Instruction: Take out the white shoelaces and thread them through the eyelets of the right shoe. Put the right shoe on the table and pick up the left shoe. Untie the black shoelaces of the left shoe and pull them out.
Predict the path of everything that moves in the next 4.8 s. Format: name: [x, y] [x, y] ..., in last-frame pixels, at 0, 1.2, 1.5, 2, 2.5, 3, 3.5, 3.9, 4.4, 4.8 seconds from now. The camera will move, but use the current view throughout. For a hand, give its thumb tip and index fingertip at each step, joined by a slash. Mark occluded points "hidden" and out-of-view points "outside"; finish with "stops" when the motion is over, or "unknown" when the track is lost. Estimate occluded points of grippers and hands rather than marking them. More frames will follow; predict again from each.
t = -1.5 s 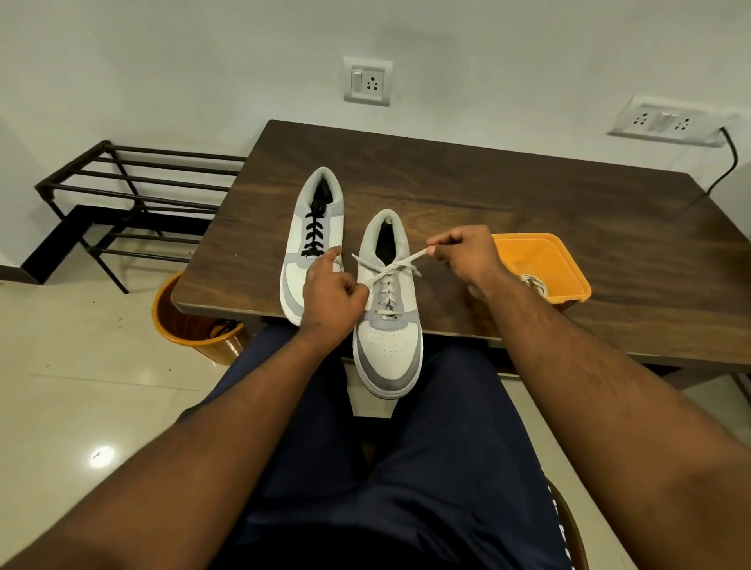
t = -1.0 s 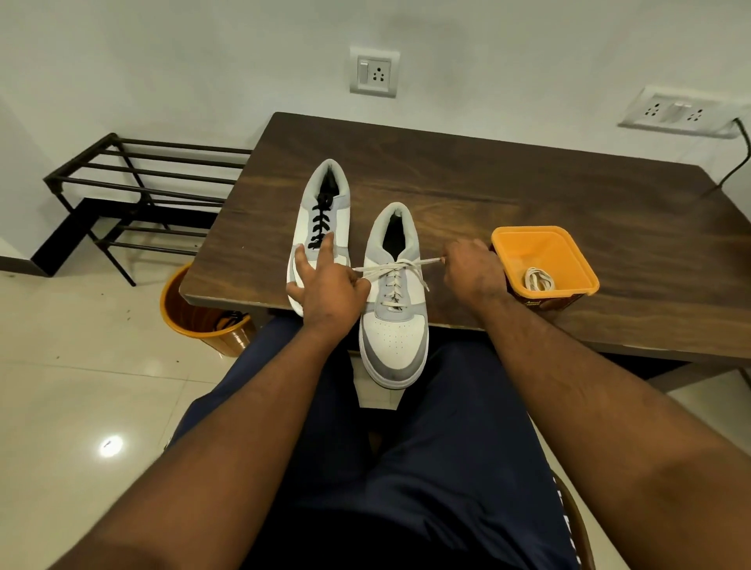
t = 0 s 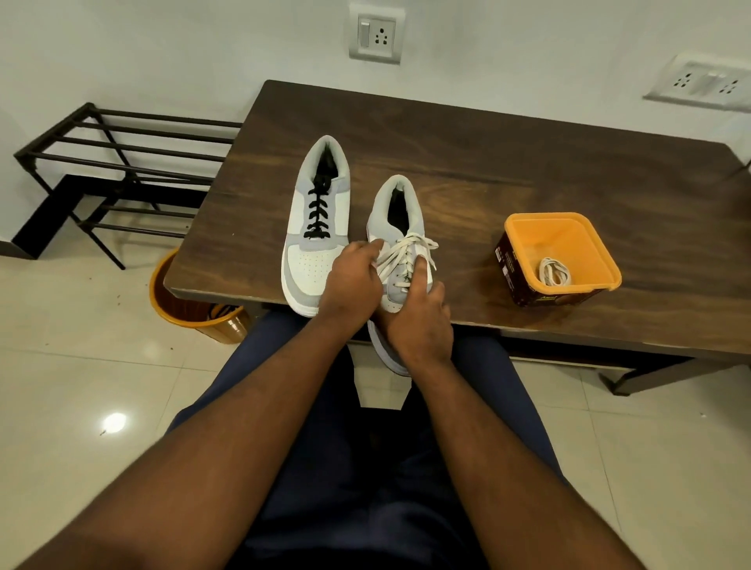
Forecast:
white and grey sneaker with white laces: [401, 273] [425, 125] [427, 122] [429, 116] stops
white and grey sneaker with black laces: [316, 227] [316, 227] [316, 227] [320, 242] [377, 283] [385, 283] [387, 280] [388, 275] [385, 270] [385, 277]
black shoelace: [318, 210] [318, 210] [318, 210] [318, 210] [318, 210] [387, 258] [399, 254] [397, 254] [395, 249] [401, 266]
left hand: [367, 260]/[378, 238] [398, 165]/[393, 122] [399, 166]/[391, 139] [312, 150]/[299, 123] [367, 254]/[363, 225] [379, 244]/[381, 224] [404, 242]/[394, 236] [377, 239]/[380, 215] [363, 218]/[367, 211] [406, 224]/[388, 226]
right hand: [365, 298]/[423, 254] [410, 129]/[447, 105] [399, 129]/[446, 107] [349, 177]/[357, 165] [387, 254]/[403, 224] [385, 242]/[379, 239] [450, 253]/[452, 249] [416, 254]/[443, 212] [436, 222]/[431, 216] [457, 238]/[468, 201]

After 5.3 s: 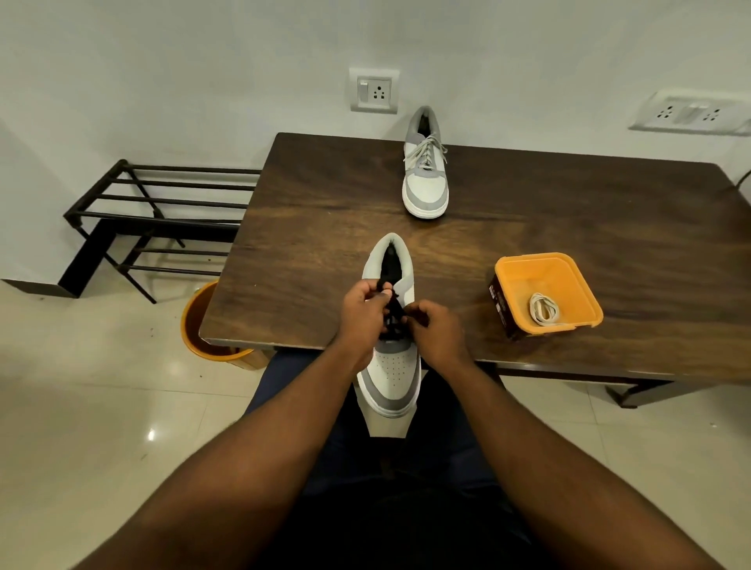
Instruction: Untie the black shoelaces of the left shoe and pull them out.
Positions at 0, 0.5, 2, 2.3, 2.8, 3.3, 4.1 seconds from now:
black shoelace: [394, 313] [393, 304] [394, 304] [394, 305] [393, 303] [392, 301] [380, 299]
left hand: [386, 291]/[392, 290] [274, 266]/[275, 266] [355, 288]/[363, 296] [373, 289]/[376, 265] [352, 278]/[355, 280] [339, 277]/[342, 277] [314, 279]/[316, 277]
right hand: [405, 318]/[398, 315] [422, 312]/[418, 318] [418, 284]/[415, 285] [410, 291]/[417, 266] [428, 288]/[431, 281] [419, 285]/[416, 283] [462, 255]/[462, 251]

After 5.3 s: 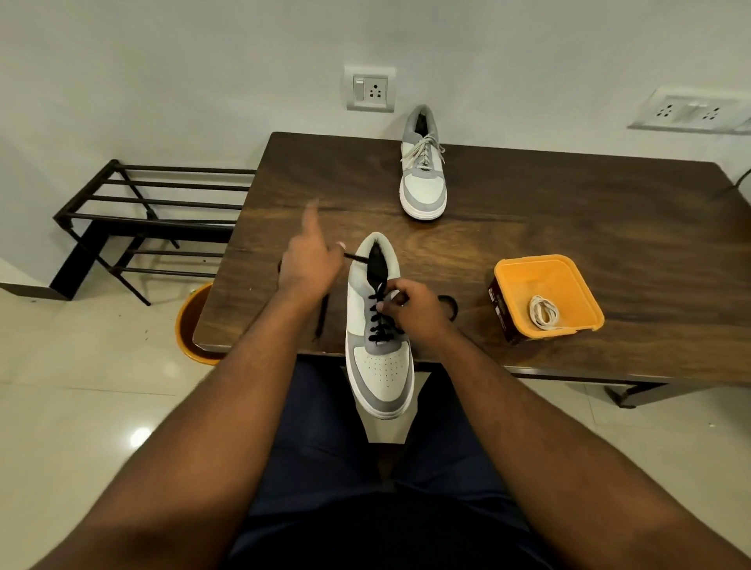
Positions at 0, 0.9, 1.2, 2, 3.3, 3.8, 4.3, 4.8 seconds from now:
black shoelace: [380, 306] [381, 310] [383, 310] [383, 305] [382, 315] stops
left hand: [335, 244]/[315, 199] [370, 298]/[371, 288] [378, 295]/[377, 296] [360, 278]/[360, 272] [330, 229]/[332, 216] [378, 315]/[368, 289] [375, 325]/[364, 294] [376, 322]/[363, 296]
right hand: [381, 303]/[379, 295] [382, 292]/[382, 296] [387, 294]/[385, 292] [392, 296]/[393, 299] [442, 232]/[462, 235] [390, 297]/[391, 298] [381, 304]/[369, 310] [395, 305]/[386, 309]

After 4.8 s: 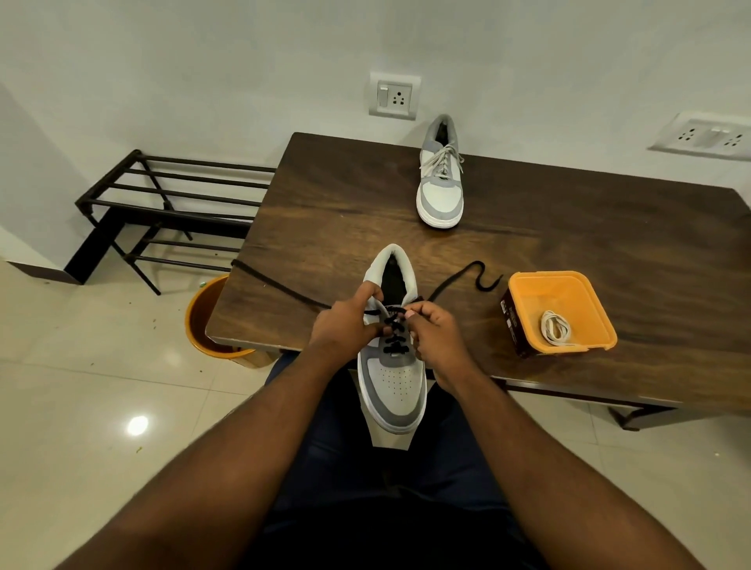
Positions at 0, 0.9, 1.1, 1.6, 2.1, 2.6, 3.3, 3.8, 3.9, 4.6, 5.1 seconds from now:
black shoelace: [394, 324] [394, 327] [398, 321] [393, 328] [403, 320] [398, 324] [394, 329] [417, 318] [421, 318] [396, 330] [403, 324]
left hand: [388, 327]/[377, 300] [388, 326]/[376, 300] [389, 327]/[377, 301] [391, 327]/[376, 299] [390, 327]/[377, 301] [389, 328]/[375, 302] [389, 327]/[374, 302] [392, 330]/[374, 304] [392, 330]/[375, 304] [392, 331]/[376, 304] [398, 310]/[395, 314]
right hand: [409, 311]/[400, 314] [402, 303]/[393, 306] [447, 295]/[441, 297] [392, 306]/[388, 306] [455, 283]/[459, 265] [410, 295]/[406, 298] [389, 307]/[383, 307] [472, 281]/[470, 279] [483, 282]/[480, 278] [399, 301]/[397, 305] [416, 317]/[444, 276]

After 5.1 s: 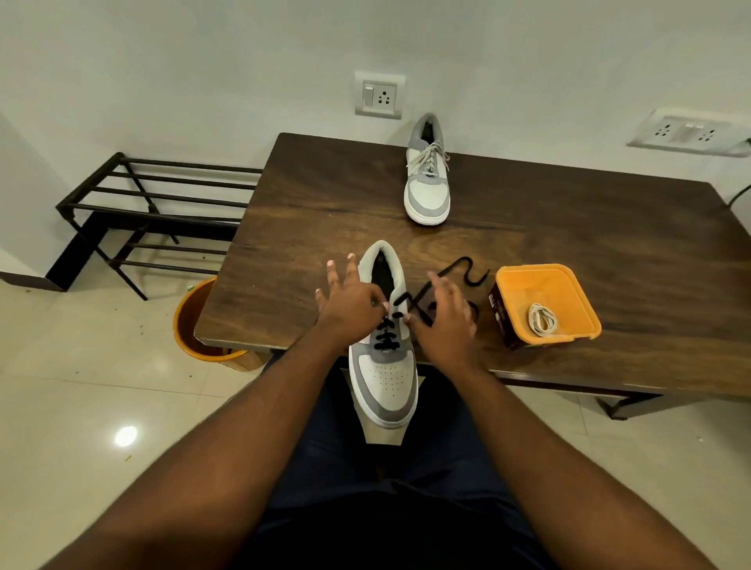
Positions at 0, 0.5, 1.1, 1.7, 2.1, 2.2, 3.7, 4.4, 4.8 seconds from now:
black shoelace: [393, 320] [417, 309] [413, 312] [412, 315] [394, 313] [393, 313] [392, 323] stops
left hand: [388, 306]/[385, 310] [382, 311]/[379, 316] [388, 309]/[390, 307] [392, 301]/[393, 303] [328, 294]/[328, 300] [348, 294]/[337, 281] [382, 290]/[383, 277] [275, 283]/[262, 270] [389, 328]/[386, 294]
right hand: [406, 312]/[432, 271] [386, 321]/[393, 311] [386, 322]/[394, 320] [389, 319]/[397, 309] [391, 316]/[401, 308] [392, 316]/[401, 308] [391, 316]/[399, 313] [392, 316]/[400, 316] [394, 312]/[387, 296]

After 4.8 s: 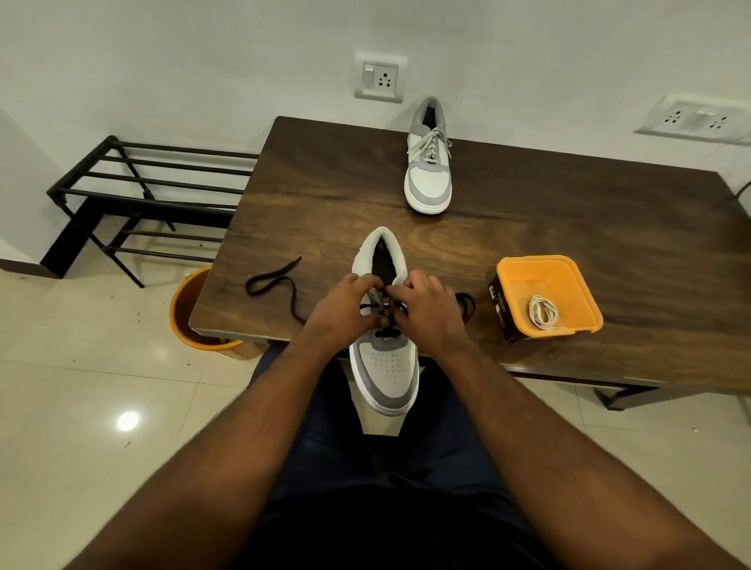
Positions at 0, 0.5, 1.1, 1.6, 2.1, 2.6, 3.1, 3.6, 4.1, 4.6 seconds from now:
white and grey sneaker with black laces: [384, 322] [383, 321] [383, 320] [382, 321] [383, 322] [382, 324] [382, 324] [384, 323] [376, 322] [370, 316]
left hand: [387, 320]/[384, 285] [378, 327]/[364, 296] [361, 292]/[372, 288] [364, 297]/[367, 291] [367, 299]/[375, 291] [366, 300]/[378, 290] [369, 287]/[377, 285] [375, 294]/[364, 313] [361, 295]/[354, 311] [355, 287]/[355, 302]
right hand: [393, 304]/[385, 287] [383, 312]/[368, 303] [384, 301]/[375, 299] [383, 302]/[382, 311] [383, 302]/[374, 296] [410, 287]/[404, 284] [401, 291]/[395, 292] [387, 293]/[377, 285] [449, 268]/[447, 264] [412, 269]/[408, 270]

